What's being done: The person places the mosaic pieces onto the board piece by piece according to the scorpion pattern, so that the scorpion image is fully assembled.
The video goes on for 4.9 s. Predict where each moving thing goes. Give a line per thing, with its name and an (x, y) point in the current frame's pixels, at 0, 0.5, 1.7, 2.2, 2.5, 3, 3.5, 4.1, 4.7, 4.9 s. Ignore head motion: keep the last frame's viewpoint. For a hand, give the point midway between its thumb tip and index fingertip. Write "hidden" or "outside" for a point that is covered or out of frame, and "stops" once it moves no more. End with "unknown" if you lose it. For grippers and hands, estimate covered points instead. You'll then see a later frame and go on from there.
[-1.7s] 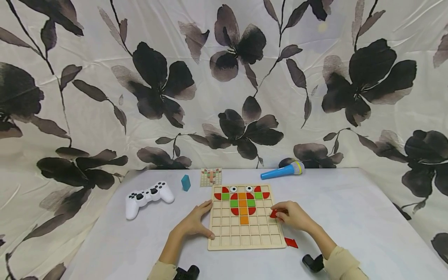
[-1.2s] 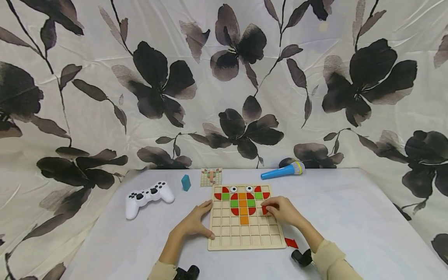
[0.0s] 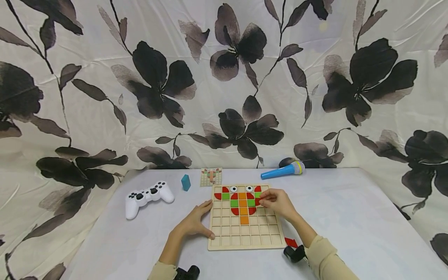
red quarter-circle mosaic piece: (258, 202) (261, 202) (253, 217) (251, 219) (250, 220) (273, 209) (291, 216) stops
red triangular mosaic piece: (288, 241) (288, 241) (288, 241) (288, 241) (288, 241) (288, 241) (288, 241) (288, 235) (297, 224) (291, 221)
right hand: (253, 198) (254, 200) (245, 214) (243, 219) (243, 220) (266, 206) (289, 220) (279, 234) (287, 226) (283, 222)

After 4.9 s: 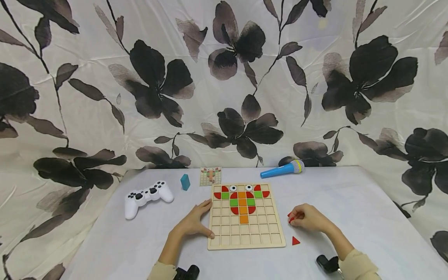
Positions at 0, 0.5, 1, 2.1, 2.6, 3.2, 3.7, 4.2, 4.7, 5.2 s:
red quarter-circle mosaic piece: (289, 215) (290, 216) (293, 215) (289, 206) (267, 191) (261, 188) (258, 190) (256, 189) (247, 207) (245, 220)
right hand: (283, 222) (282, 217) (284, 216) (279, 206) (263, 190) (252, 187) (252, 188) (249, 186) (241, 204) (238, 218)

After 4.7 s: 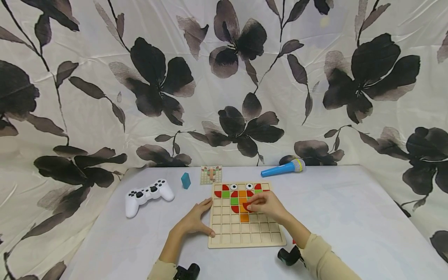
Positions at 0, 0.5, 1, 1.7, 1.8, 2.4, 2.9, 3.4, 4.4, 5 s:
red quarter-circle mosaic piece: (247, 206) (245, 219) (243, 226) (244, 226) (244, 227) (247, 229) stops
red triangular mosaic piece: (290, 224) (290, 224) (290, 224) (290, 224) (290, 224) (290, 224) (290, 225) (290, 224) (258, 216) (252, 218)
right hand: (241, 203) (239, 216) (236, 225) (236, 225) (236, 225) (266, 212) (280, 218) (281, 223) (251, 216) (243, 215)

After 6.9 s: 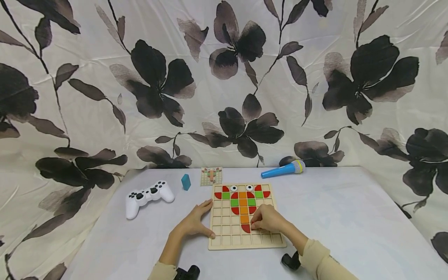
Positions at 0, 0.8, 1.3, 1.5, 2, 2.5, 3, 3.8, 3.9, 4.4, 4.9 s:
red triangular mosaic piece: (293, 239) (293, 239) (293, 239) (293, 239) (293, 239) (293, 239) (293, 239) (293, 239) (292, 239) (292, 238) (283, 228)
right hand: (244, 225) (244, 228) (245, 227) (245, 228) (247, 229) (246, 228) (246, 223) (284, 232) (284, 236) (282, 241) (272, 231)

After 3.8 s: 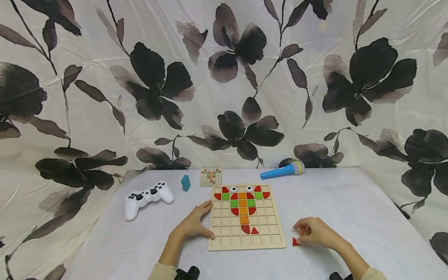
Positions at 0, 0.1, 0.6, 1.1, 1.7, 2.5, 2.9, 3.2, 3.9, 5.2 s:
red triangular mosaic piece: (295, 243) (295, 243) (295, 242) (285, 232) (260, 225) (256, 236) stops
right hand: (287, 236) (287, 240) (285, 245) (275, 235) (253, 224) (247, 234) stops

